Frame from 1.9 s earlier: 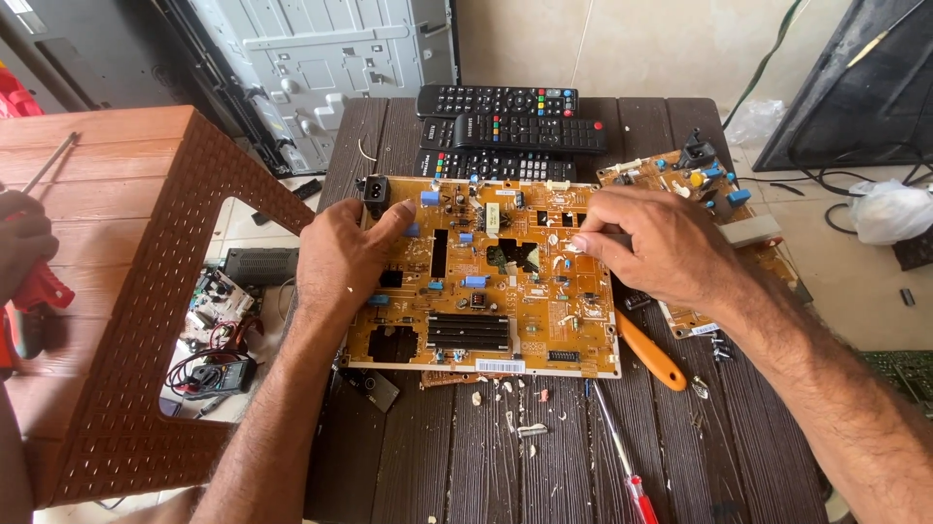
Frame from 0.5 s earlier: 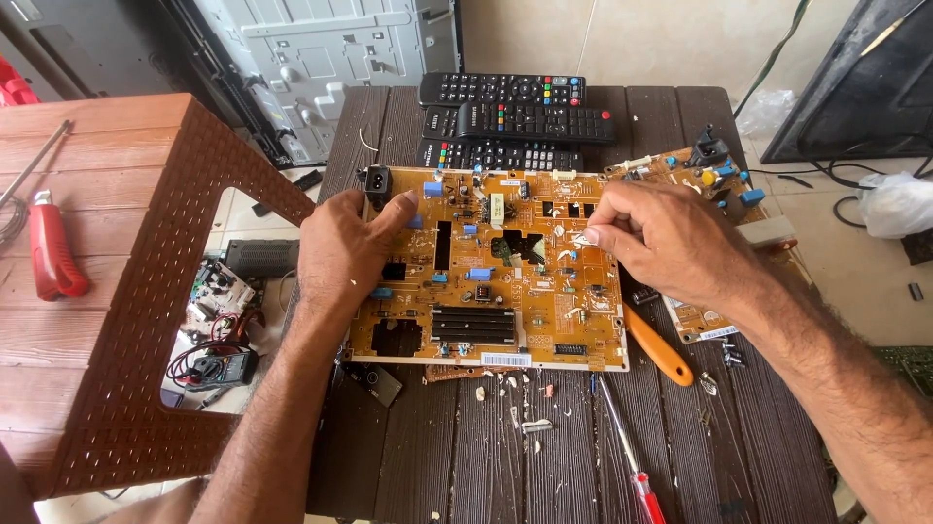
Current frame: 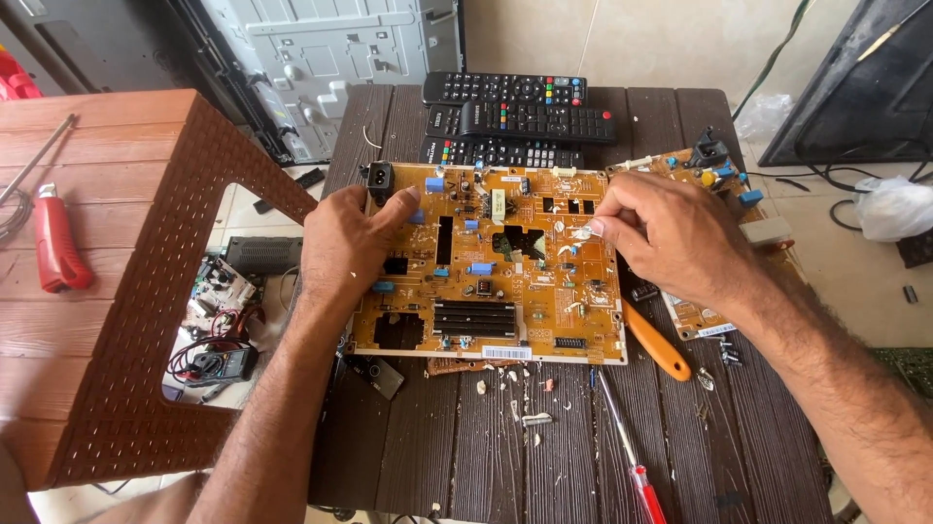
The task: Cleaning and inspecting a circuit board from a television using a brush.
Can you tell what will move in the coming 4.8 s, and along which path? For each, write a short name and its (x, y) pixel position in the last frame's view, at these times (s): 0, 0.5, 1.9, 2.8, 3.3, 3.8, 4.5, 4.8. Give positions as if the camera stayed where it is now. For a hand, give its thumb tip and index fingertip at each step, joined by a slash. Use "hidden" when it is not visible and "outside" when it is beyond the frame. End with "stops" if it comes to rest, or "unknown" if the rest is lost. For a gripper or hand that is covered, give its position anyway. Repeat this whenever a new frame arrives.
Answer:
left hand: (414, 194)/(380, 227) (415, 196)/(382, 228) (414, 191)/(356, 230) (413, 190)/(354, 228) (413, 191)/(354, 228) (414, 190)/(356, 227) (416, 193)/(382, 227) (416, 195)/(382, 228)

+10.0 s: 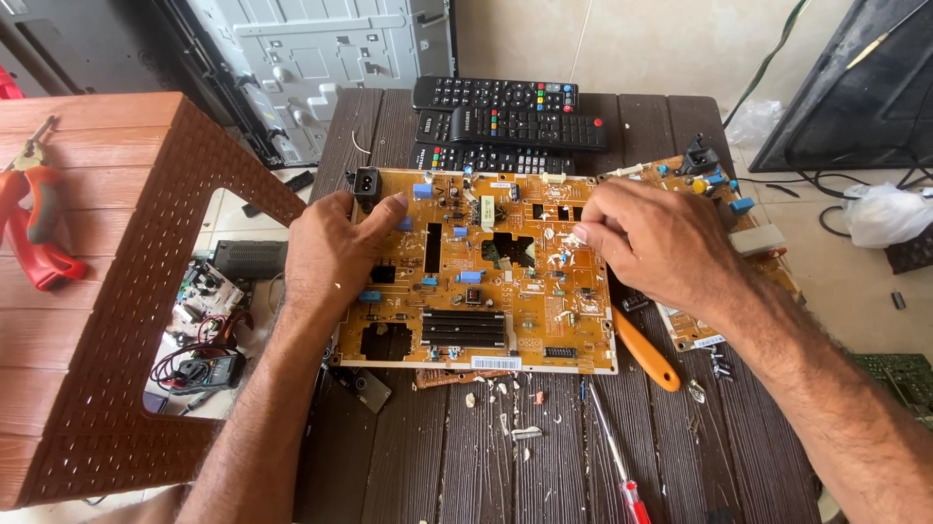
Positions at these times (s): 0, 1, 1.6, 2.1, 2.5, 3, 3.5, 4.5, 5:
small metal scraper blade: (577, 234) (584, 239) (583, 241) (563, 248) (573, 235) (572, 230) (572, 229) (568, 208) (562, 223)
left hand: (403, 199)/(368, 235) (402, 201)/(367, 234) (402, 199)/(368, 233) (402, 201)/(366, 235) (404, 197)/(369, 233) (404, 201)/(367, 234) (402, 195)/(342, 231) (404, 201)/(375, 230) (405, 200)/(376, 230)
right hand: (588, 221)/(596, 234) (592, 226)/(601, 240) (592, 230)/(603, 244) (576, 238)/(583, 250) (581, 224)/(590, 236) (578, 217)/(589, 231) (577, 244)/(575, 230) (576, 207)/(562, 203) (572, 215)/(564, 219)

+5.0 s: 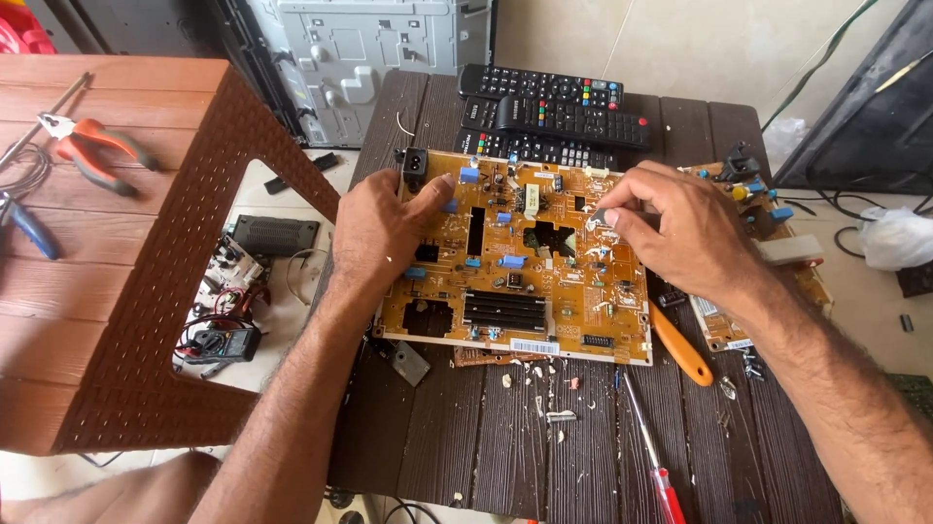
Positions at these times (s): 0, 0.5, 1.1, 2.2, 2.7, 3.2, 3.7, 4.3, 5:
right hand: (615, 210)/(607, 213) (621, 211)/(612, 218) (617, 209)/(615, 219) (617, 211)/(615, 221) (615, 216)/(607, 228) (612, 224)/(607, 232) (613, 212)/(608, 218) (614, 229)/(607, 233) (612, 224)/(608, 230)

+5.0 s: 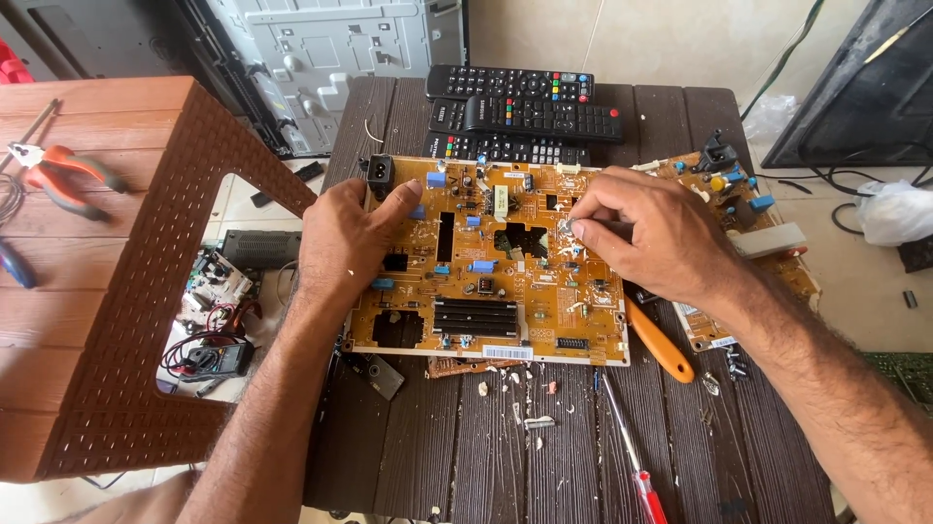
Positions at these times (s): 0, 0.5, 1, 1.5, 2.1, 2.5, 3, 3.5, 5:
small metal scraper blade: (574, 227) (579, 215) (575, 223) (575, 219) (579, 222) (578, 223) (579, 223) (588, 233) (600, 243)
left hand: (418, 187)/(382, 222) (417, 186)/(382, 221) (418, 189)/(381, 220) (416, 188)/(381, 217) (417, 188)/(383, 218) (418, 188)/(382, 216) (417, 188)/(381, 217) (417, 188)/(379, 214) (415, 184)/(349, 221)
right hand: (584, 221)/(580, 226) (591, 209)/(585, 214) (587, 218)/(584, 225) (588, 215)/(585, 221) (589, 218)/(589, 223) (589, 221)/(589, 228) (587, 218)/(588, 226) (597, 229)/(595, 233) (593, 243)/(598, 241)

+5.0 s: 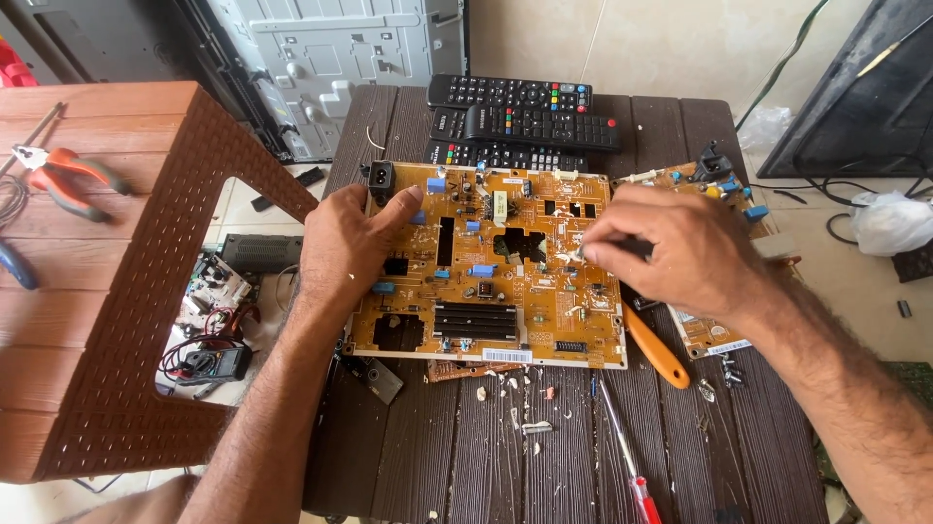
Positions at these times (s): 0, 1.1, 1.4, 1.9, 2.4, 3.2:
small metal scraper blade: (598, 249) (595, 237) (594, 245) (591, 251) (588, 250) (561, 258)
left hand: (416, 190)/(350, 225) (416, 193)/(381, 225) (418, 194)/(381, 225) (417, 193)/(380, 225) (419, 193)/(380, 226) (413, 189)/(357, 226)
right hand: (591, 249)/(596, 248) (607, 234)/(603, 240) (603, 244)/(596, 248) (604, 248)/(598, 254) (603, 248)/(598, 249) (566, 261)/(571, 257)

